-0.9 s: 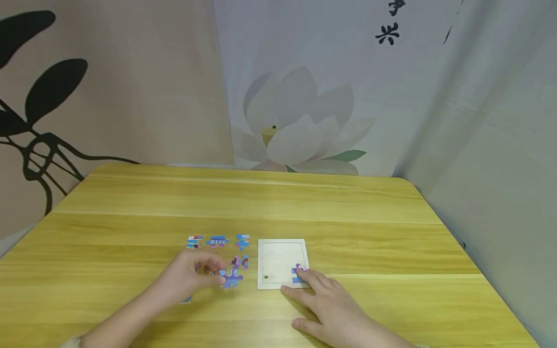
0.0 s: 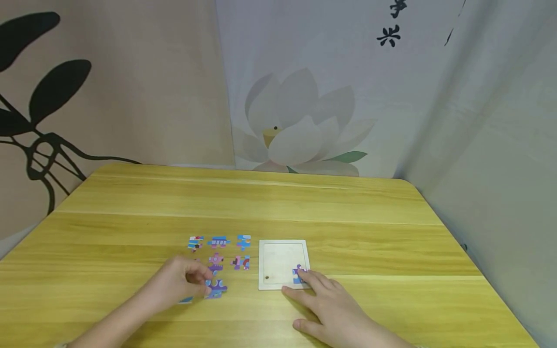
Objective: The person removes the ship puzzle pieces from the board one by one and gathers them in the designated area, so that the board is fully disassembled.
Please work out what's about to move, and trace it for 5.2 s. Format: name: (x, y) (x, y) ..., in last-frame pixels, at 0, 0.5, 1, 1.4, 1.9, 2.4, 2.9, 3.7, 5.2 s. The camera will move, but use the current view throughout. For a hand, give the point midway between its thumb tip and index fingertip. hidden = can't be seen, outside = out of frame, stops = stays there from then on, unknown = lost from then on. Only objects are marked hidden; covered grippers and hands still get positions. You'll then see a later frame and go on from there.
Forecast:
left hand: (208, 287) (207, 291) (206, 292) (206, 293) (213, 286) (236, 273) (262, 270) (287, 269) (296, 272)

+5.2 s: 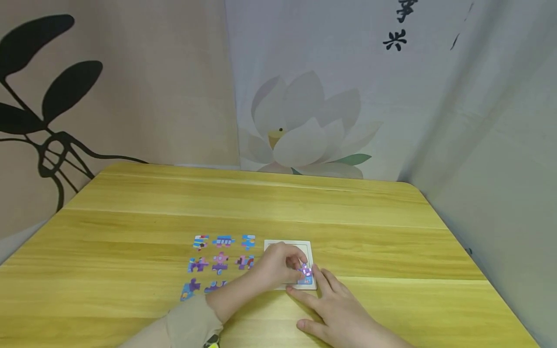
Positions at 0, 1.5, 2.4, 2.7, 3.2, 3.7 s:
blue and purple corner puzzle piece: (305, 275) (267, 275) (246, 287) stops
left hand: (300, 272) (263, 267) (244, 280) stops

